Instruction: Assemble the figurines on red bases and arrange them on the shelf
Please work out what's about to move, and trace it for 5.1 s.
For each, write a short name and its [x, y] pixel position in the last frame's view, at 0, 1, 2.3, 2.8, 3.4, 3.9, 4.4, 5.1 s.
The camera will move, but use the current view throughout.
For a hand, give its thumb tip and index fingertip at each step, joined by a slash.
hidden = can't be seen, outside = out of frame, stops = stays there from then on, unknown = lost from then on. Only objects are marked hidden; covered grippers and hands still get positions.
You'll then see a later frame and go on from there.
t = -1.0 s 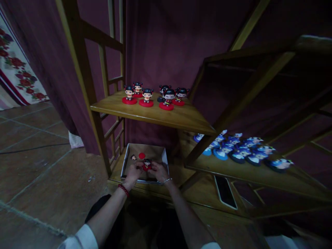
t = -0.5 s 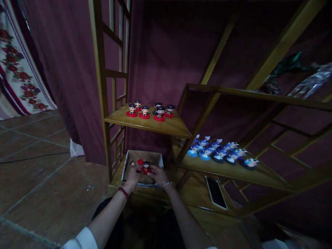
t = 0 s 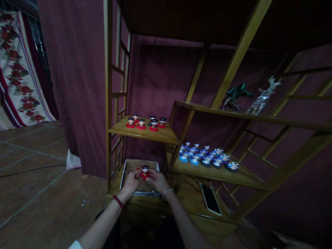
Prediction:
white-faced figurine in dark outfit on red base: [145, 172] [150, 161] [159, 132] [159, 130] [157, 129] stops
left hand: [143, 180]/[145, 175] [147, 168]/[148, 160] [156, 139]/[158, 133] [157, 134]/[158, 133] [153, 134]/[155, 133] [152, 133]/[153, 131] [152, 134]/[152, 133] [153, 135]/[151, 134]
right hand: [145, 179]/[145, 173] [151, 170]/[153, 159] [160, 141]/[161, 132] [159, 137]/[160, 131] [157, 136]/[159, 132] stops

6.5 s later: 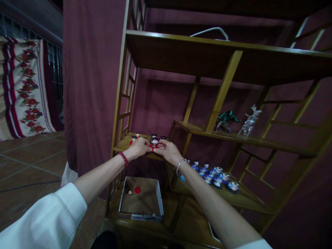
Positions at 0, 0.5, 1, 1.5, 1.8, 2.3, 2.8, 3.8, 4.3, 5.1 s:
white-faced figurine in dark outfit on red base: [154, 144] [153, 148] [153, 148] [148, 147] [147, 146] [148, 145] [148, 145] [144, 142] stops
left hand: [152, 150]/[150, 149] [145, 146]/[144, 146] [144, 140]/[146, 136] [143, 139]/[147, 139] [146, 139]/[148, 137] [148, 138]/[149, 136] [148, 137]/[148, 135] [140, 138]/[140, 135] [139, 138]/[139, 134] [145, 137]/[146, 134]
right hand: [153, 151]/[155, 145] [152, 154]/[154, 149] [153, 153]/[154, 148] [148, 152]/[150, 146] [148, 151]/[152, 146] [150, 151]/[149, 152] [151, 150]/[149, 152] [146, 147]/[144, 149] stops

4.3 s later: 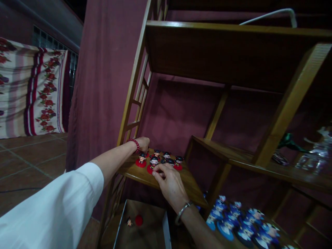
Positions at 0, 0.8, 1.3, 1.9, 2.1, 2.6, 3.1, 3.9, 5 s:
left hand: [147, 156]/[147, 150] [155, 156]/[156, 150] [158, 157]/[159, 154] [158, 157]/[158, 154] [159, 158]/[159, 154] [159, 147]/[160, 145] [154, 150]/[157, 150] [165, 181]/[169, 182] [150, 238]/[160, 237]
right hand: [156, 172]/[153, 175] [157, 173]/[153, 174] [157, 173]/[154, 174] [158, 173]/[154, 174] [157, 173]/[153, 175] [158, 172]/[154, 173] [158, 170]/[155, 170] [169, 184]/[163, 184] [161, 240]/[154, 240]

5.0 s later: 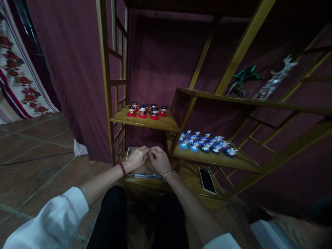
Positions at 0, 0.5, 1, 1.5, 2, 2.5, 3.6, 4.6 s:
round red base: [141, 156] [141, 156] [141, 156] [141, 156] [139, 155] [139, 156] hidden [142, 166]
left hand: [145, 155]/[152, 154] [139, 175]/[142, 175] [138, 168]/[141, 167] [136, 167]/[138, 164] [134, 162]/[134, 156] [134, 161]/[135, 156] [136, 162]/[137, 160] [138, 160]/[140, 155]
right hand: [152, 154]/[148, 155] [147, 171]/[145, 172] [145, 168]/[142, 168] [145, 166]/[143, 162] [143, 161]/[140, 157] [141, 160]/[139, 157] unknown

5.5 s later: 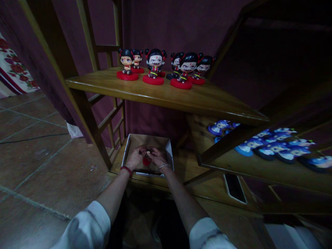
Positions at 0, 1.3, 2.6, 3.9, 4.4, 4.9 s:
small tan figurine with black hair buns: [147, 152] [148, 157] [147, 158] [148, 158] [151, 157] [151, 158]
left hand: [146, 153]/[147, 147] [140, 161]/[143, 160] [140, 161]/[143, 161] [141, 161]/[144, 161] [144, 160]/[145, 158] [147, 160]/[146, 158]
right hand: [147, 154]/[148, 149] [148, 160]/[148, 156] [148, 161]/[145, 158] [148, 162]/[145, 159] [149, 161]/[148, 158] [150, 160]/[150, 157]

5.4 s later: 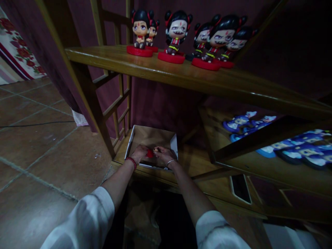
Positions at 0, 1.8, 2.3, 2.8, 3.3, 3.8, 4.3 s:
small tan figurine with black hair buns: [156, 150] [151, 150] [150, 152] stops
right hand: [154, 152]/[154, 149] [151, 153]/[148, 151] stops

